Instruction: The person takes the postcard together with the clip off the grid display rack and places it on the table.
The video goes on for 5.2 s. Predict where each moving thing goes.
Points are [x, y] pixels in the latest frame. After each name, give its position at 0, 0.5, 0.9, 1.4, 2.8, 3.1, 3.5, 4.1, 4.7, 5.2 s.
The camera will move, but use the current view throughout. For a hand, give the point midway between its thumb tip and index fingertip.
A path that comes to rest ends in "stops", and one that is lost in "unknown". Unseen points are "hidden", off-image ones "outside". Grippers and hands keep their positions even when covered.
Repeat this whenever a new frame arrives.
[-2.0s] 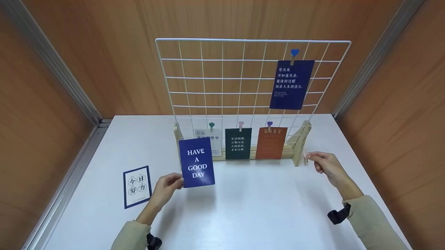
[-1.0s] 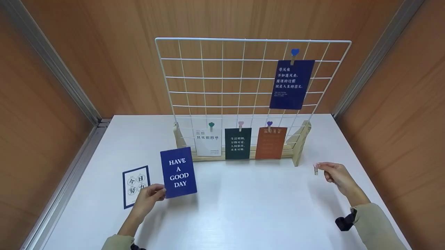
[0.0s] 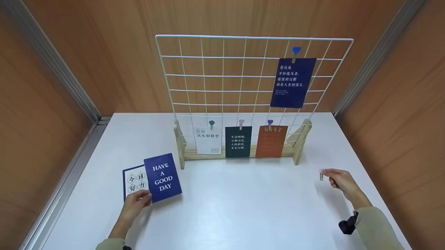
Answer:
pink heart clip: [321, 175] [322, 178] [324, 181] [331, 182] [332, 184] stops
left hand: [148, 195] [152, 195] [151, 195] [151, 195] [149, 197] [148, 194] [153, 180] [168, 165] [188, 157] [199, 155]
right hand: [318, 172] [318, 175] [319, 179] [326, 181] [329, 183] [332, 182] [332, 171] [329, 160] [322, 150] [317, 146]

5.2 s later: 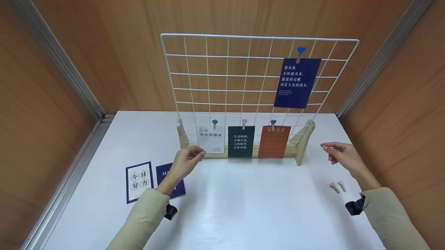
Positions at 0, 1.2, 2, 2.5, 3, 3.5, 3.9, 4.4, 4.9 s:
left hand: [202, 153] [220, 142] [233, 133] [243, 130] [250, 123] [258, 116] [260, 113] [266, 107] [268, 103]
right hand: [320, 147] [315, 132] [315, 118] [313, 109] [310, 103] [311, 93] [312, 84] [308, 74] [305, 60]

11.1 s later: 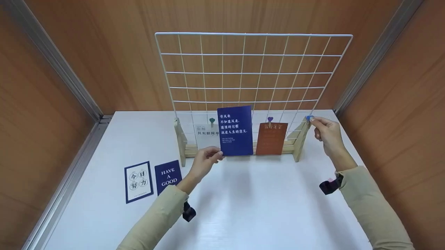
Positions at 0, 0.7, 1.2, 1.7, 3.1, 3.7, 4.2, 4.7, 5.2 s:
navy postcard with Chinese text: [235, 131] [225, 143] [220, 150] [213, 160] [200, 179] [200, 181] stops
blue heart clip: [309, 120] [314, 136] [314, 145] [319, 156] [327, 182] [327, 183] [325, 182] stops
left hand: [220, 153] [210, 165] [206, 172] [199, 182] [187, 197] [186, 200] [185, 201] [182, 200] [182, 183]
right hand: [307, 120] [312, 135] [312, 145] [316, 155] [324, 182] [325, 184] [323, 182] [326, 180] [323, 166]

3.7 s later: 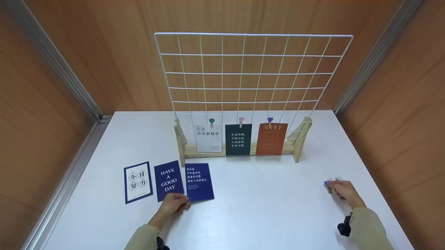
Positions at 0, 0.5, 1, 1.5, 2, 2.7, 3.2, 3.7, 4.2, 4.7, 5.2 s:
left hand: [185, 200] [185, 202] [182, 201] [182, 183] [187, 174] [190, 163] [193, 160] [194, 158] [193, 152] [193, 147] [194, 145]
right hand: [325, 185] [323, 182] [326, 181] [323, 167] [303, 155] [278, 153] [268, 152] [259, 151] [250, 146] [240, 139] [229, 133]

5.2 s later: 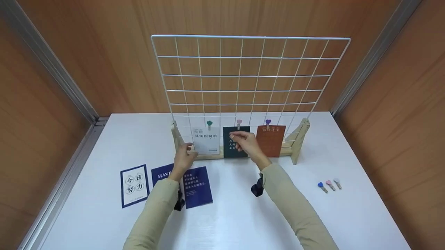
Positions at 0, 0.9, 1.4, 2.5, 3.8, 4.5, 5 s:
green heart clip: [209, 124] [209, 124] [209, 124] [209, 124] [209, 125] [212, 128] [219, 133]
right hand: [227, 136] [216, 128] [210, 125] [206, 122] [207, 123] [209, 126] [217, 131]

